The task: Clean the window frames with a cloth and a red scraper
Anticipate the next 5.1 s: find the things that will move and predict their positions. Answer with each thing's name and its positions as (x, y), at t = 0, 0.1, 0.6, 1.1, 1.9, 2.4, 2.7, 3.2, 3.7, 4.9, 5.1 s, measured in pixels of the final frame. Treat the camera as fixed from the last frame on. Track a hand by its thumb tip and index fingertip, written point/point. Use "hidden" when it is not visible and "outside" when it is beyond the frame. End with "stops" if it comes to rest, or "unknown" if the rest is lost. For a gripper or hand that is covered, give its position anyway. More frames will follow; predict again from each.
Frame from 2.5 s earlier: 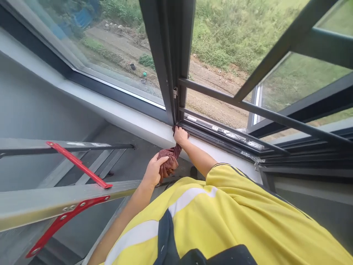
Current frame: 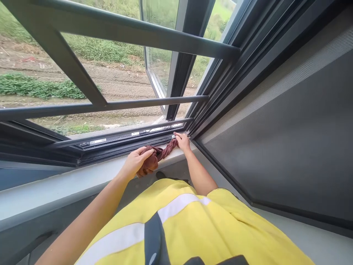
reddish-brown cloth: (154, 158) (153, 157) (133, 184) (164, 162) (184, 149) (186, 151) (186, 152) (184, 152) stops
left hand: (156, 152)/(155, 150) (152, 156)/(152, 152) (113, 174)/(125, 169) (164, 147)/(164, 140) (190, 135)/(191, 130) (189, 139)/(190, 131) (189, 138)/(187, 133) (186, 138)/(185, 133) (185, 137)/(183, 134) stops
right hand: (178, 136)/(175, 134) (182, 138)/(178, 136) (164, 156)/(164, 158) unknown

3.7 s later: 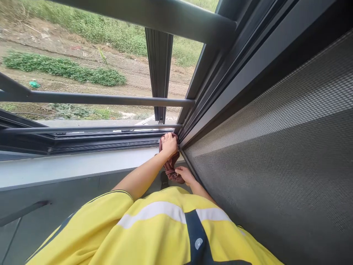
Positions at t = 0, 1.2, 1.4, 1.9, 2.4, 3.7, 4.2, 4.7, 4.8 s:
reddish-brown cloth: (170, 162) (169, 162) (169, 162) (169, 162) (166, 164) outside outside outside (29, 252)
red scraper: hidden hidden hidden hidden hidden hidden hidden outside (98, 179)
left hand: (175, 144)/(175, 140) (175, 146)/(176, 142) (173, 145)/(174, 140) (175, 148)/(176, 142) (172, 147)/(175, 141) outside unknown

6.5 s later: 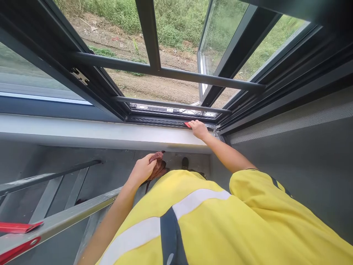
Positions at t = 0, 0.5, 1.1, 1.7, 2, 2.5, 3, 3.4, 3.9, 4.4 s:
red scraper: (189, 124) (189, 125) (185, 124) (184, 125) (182, 126) (180, 125) (178, 126) (178, 126) (182, 123) (183, 123)
right hand: (194, 127)/(190, 126) (195, 127)/(190, 125) (190, 126)/(187, 124) (189, 128)/(186, 127) (186, 127)/(183, 126) (184, 126)/(182, 125) (182, 127)/(180, 126) (182, 127)/(181, 127) (184, 125)/(183, 126) (187, 125)/(185, 125)

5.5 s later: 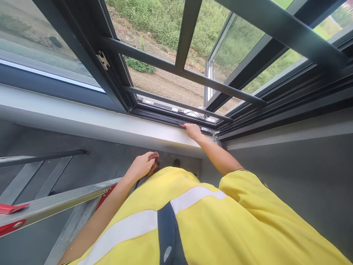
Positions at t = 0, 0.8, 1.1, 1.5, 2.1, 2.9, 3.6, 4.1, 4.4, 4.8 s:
left hand: (153, 158)/(157, 156) (153, 162)/(156, 158) (153, 162)/(156, 159) (154, 161)/(157, 158) (157, 161)/(160, 158) (160, 161)/(164, 159) (158, 161)/(162, 158) (156, 161)/(160, 158) stops

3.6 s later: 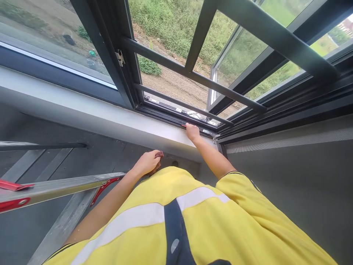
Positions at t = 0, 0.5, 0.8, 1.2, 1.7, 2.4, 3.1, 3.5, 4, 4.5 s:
red scraper: (185, 126) (184, 125) (184, 125) (187, 124) (187, 121) (197, 121) (192, 120) stops
right hand: (189, 129)/(187, 128) (190, 127)/(187, 127) (188, 126)/(187, 127) (192, 127)/(189, 126) (193, 124)/(189, 122) (198, 121)/(195, 118) stops

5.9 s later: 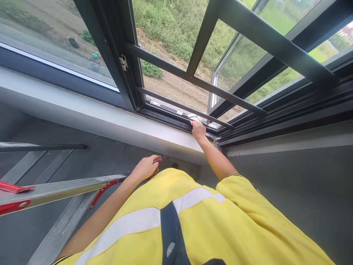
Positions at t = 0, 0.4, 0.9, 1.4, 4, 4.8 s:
reddish-brown cloth: (157, 163) (158, 163) (159, 165) (157, 164) (108, 182) (118, 180)
left hand: (158, 162)/(160, 160) (158, 164)/(161, 162) (159, 166)/(162, 164) (157, 163)/(160, 161) (86, 172)/(76, 190) (110, 174)/(81, 173)

